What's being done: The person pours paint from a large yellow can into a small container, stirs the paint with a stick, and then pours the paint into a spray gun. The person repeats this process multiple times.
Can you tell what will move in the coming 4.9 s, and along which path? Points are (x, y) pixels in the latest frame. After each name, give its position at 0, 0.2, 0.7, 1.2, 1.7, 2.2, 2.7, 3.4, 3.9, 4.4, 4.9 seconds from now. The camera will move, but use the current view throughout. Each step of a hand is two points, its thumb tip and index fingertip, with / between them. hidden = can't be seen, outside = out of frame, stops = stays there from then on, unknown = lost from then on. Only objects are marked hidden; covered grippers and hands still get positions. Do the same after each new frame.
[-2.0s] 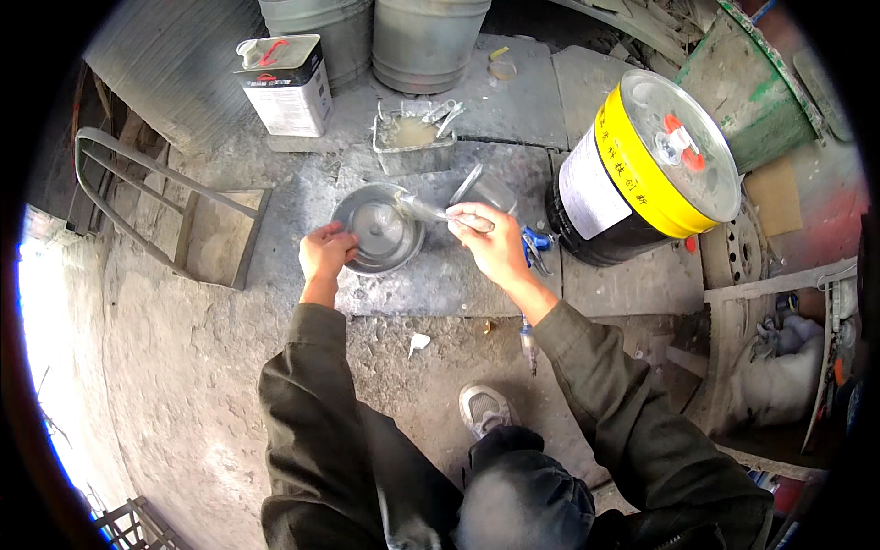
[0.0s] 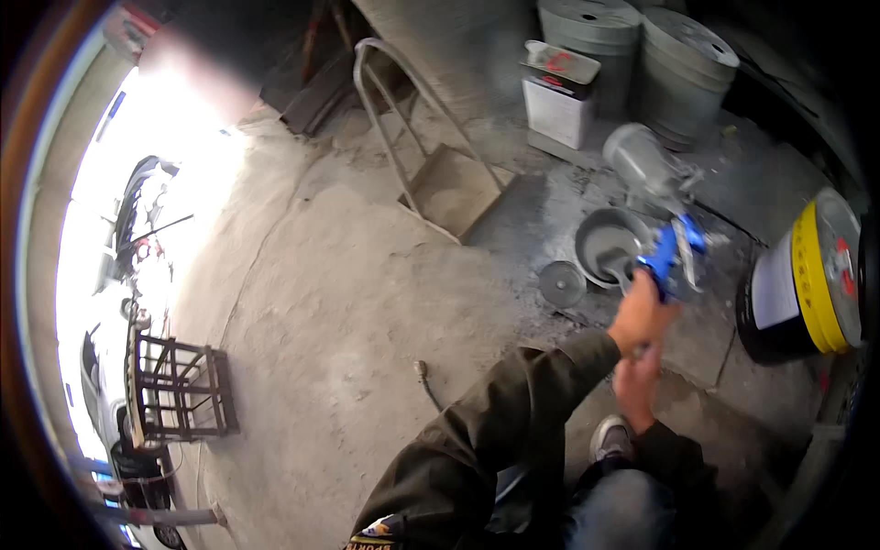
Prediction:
blue spray gun with grey cup: (671, 227) (625, 201) (556, 263) (562, 235) (566, 226) (558, 225) (567, 239) (563, 251) (566, 251) (563, 243) (572, 250)
flat paintbrush: (623, 271) (623, 271) (620, 267) (636, 246) (610, 221) (620, 250) (607, 226) (628, 246) (623, 212) (626, 251) (608, 225)
left hand: (669, 300)/(650, 283) (620, 250)/(614, 259) (498, 288)/(493, 288) (520, 295)/(513, 288) (529, 273)/(515, 275) (514, 270)/(501, 272) (508, 277)/(495, 272) (486, 272)/(484, 264) (491, 271)/(492, 261) (488, 266)/(490, 255) (497, 272)/(496, 261)
right hand: (627, 348)/(640, 340) (592, 346)/(609, 320) (626, 284)/(626, 272) (645, 239)/(649, 244) (625, 227)/(627, 224) (630, 252)/(639, 253) (629, 235)/(631, 229) (634, 243)/(635, 243) (632, 219)/(629, 214) (639, 254)/(640, 250) (630, 236)/(630, 228)

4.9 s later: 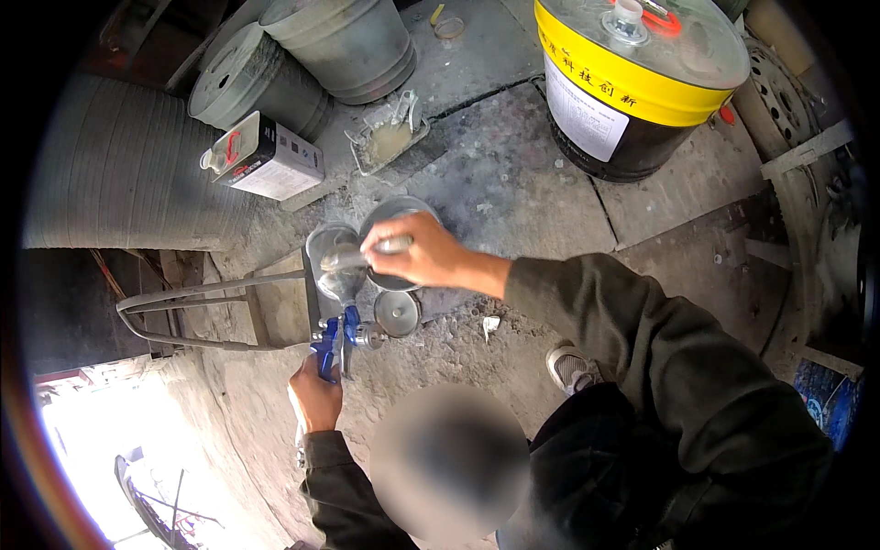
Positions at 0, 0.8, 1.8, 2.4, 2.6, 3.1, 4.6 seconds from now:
blue spray gun with grey cup: (346, 316) (328, 314) (318, 297) (306, 305) stops
flat paintbrush: (363, 253) (360, 244) (367, 250) (410, 228) (400, 241) (378, 228) (386, 235)
left hand: (332, 371)/(324, 365) (332, 371)/(323, 369) (345, 340)/(344, 354) (340, 346)/(348, 352) stops
right hand: (370, 260)/(368, 250) (368, 214)/(371, 230) (357, 251)/(362, 256) (401, 230)/(406, 228) (397, 236)/(400, 234) (380, 221)/(380, 227) (397, 231)/(398, 238)

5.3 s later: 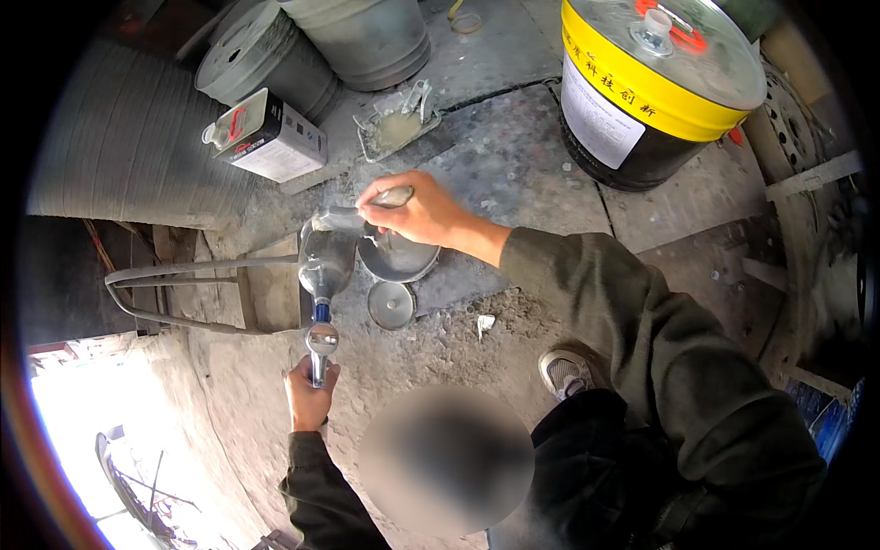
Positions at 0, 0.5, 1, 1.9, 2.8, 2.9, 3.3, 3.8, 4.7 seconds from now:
blue spray gun with grey cup: (322, 311) (321, 310) (308, 302) (300, 281) (312, 305) (323, 305) (351, 307) (356, 315) (343, 308)
flat paintbrush: (359, 212) (374, 203) (392, 224) (364, 233) (403, 241) (408, 231) (365, 202) (363, 237) (374, 199)
left hand: (335, 369)/(329, 369) (335, 366)/(329, 366) (346, 355)/(347, 360) (336, 322)/(346, 324) (318, 362)/(322, 346) (320, 368)/(327, 354) (332, 379)/(346, 367) (343, 381)/(349, 358) (340, 377)/(341, 335)
right hand: (368, 211)/(369, 213) (375, 204)/(378, 206) (390, 217)/(391, 222) (380, 228)/(377, 230) (407, 245)/(409, 235) (406, 237)/(407, 230) (366, 198)/(366, 201) (359, 222)/(364, 224) (366, 207)/(371, 206)

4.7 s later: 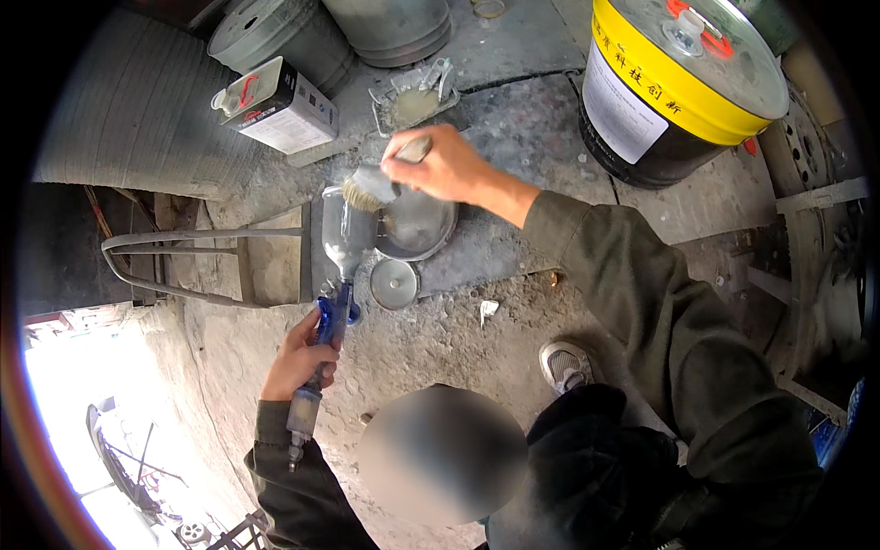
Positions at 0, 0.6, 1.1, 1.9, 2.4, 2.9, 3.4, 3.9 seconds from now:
blue spray gun with grey cup: (344, 286) (327, 272) (296, 276) (312, 286) (294, 293) (293, 289) (302, 286) (308, 296)
flat paintbrush: (384, 175) (379, 166) (417, 177) (384, 200) (378, 224) (414, 215) (389, 199) (365, 223)
left hand: (336, 356)/(340, 314) (327, 344)/(322, 287) (300, 346)/(282, 321) (325, 348)/(307, 332) (301, 343)/(287, 334) (294, 341)/(280, 325) (303, 338)/(290, 323) (309, 345)/(295, 341)
right hand: (376, 182)/(380, 182) (370, 162)/(389, 169) (412, 166)/(424, 169) (394, 178)/(395, 190) (398, 216)/(387, 216) (414, 218)/(420, 209) (409, 181)/(408, 187) (401, 201)/(390, 197)

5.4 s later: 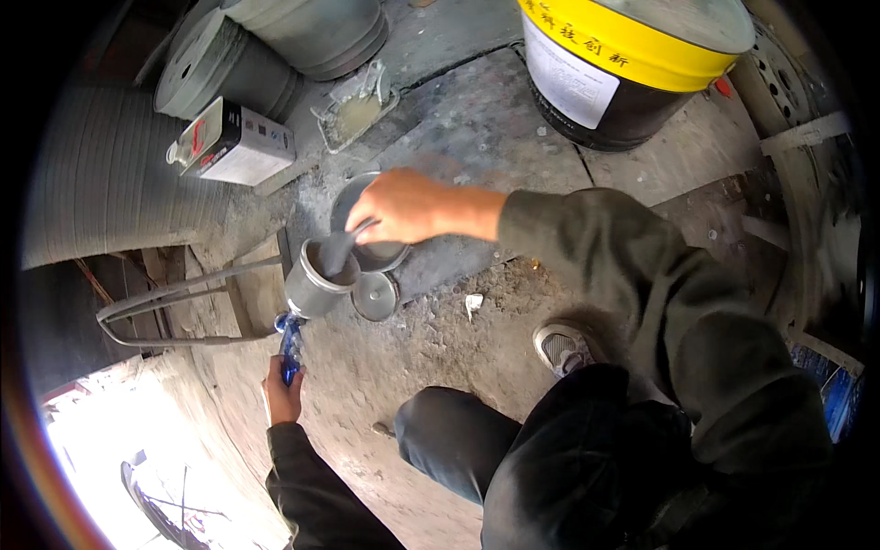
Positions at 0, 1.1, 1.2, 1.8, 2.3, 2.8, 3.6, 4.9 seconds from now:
blue spray gun with grey cup: (294, 322) (248, 280) (248, 280) (319, 344) (423, 376) (454, 357) (450, 345) (454, 358)
flat paintbrush: (344, 242) (398, 192) (397, 192) (414, 196) (404, 204) stops
large yellow and black can: (626, 55) (626, 55) (626, 55) (626, 55) (611, 34) (624, 28) (525, 301) (526, 243)
left hand: (301, 368)/(287, 361) (257, 345)/(240, 332) (256, 344)/(239, 330) (347, 380)/(349, 391) (425, 393)/(414, 384) (461, 402)/(456, 398) (459, 397)/(454, 394) (467, 414)/(460, 413)
right hand: (362, 243)/(358, 228) (417, 186)/(415, 179) (418, 186)/(417, 180) (431, 194)/(420, 171) outside outside (528, 233)/(540, 272) (451, 328)/(463, 338)

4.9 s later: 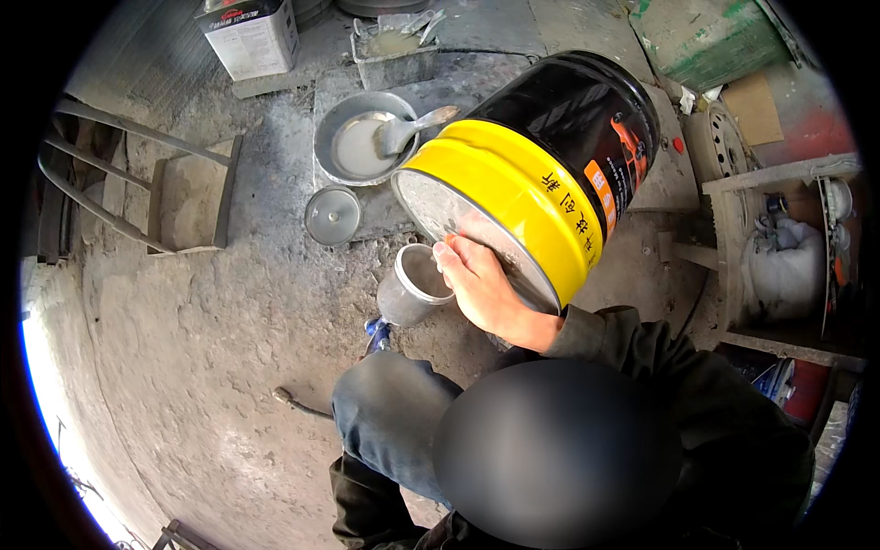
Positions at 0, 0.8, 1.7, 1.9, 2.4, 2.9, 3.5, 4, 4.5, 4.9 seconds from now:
blue spray gun with grey cup: (388, 319) (398, 300) (347, 319) (335, 355) (333, 400) (345, 369) (343, 301) (380, 277) (374, 306) (360, 245)
round grey cup lid: (333, 216) (333, 216) (333, 216) (333, 216) (333, 217) (332, 225) (370, 155) (359, 236) (401, 280) (380, 172)
large yellow and black can: (536, 179) (556, 159) (626, 85) (602, 75) stops
left hand: (394, 385)/(385, 384) (393, 349)/(384, 349) (360, 361)/(355, 365) (355, 389)/(349, 399) (361, 419)/(357, 419) (365, 409)/(361, 409) (358, 349)/(350, 361) (380, 336)/(367, 335) (375, 344)/(366, 340) (375, 313)/(359, 311)
right hand: (439, 248)/(441, 268) (527, 160)/(532, 198) (689, 22)/(683, 33) (641, 40)/(639, 27) (348, 251)/(354, 187) (362, 250)/(329, 181) (423, 162)/(337, 141) (417, 258)/(323, 222) (458, 289)/(375, 288) (402, 246)/(407, 157)

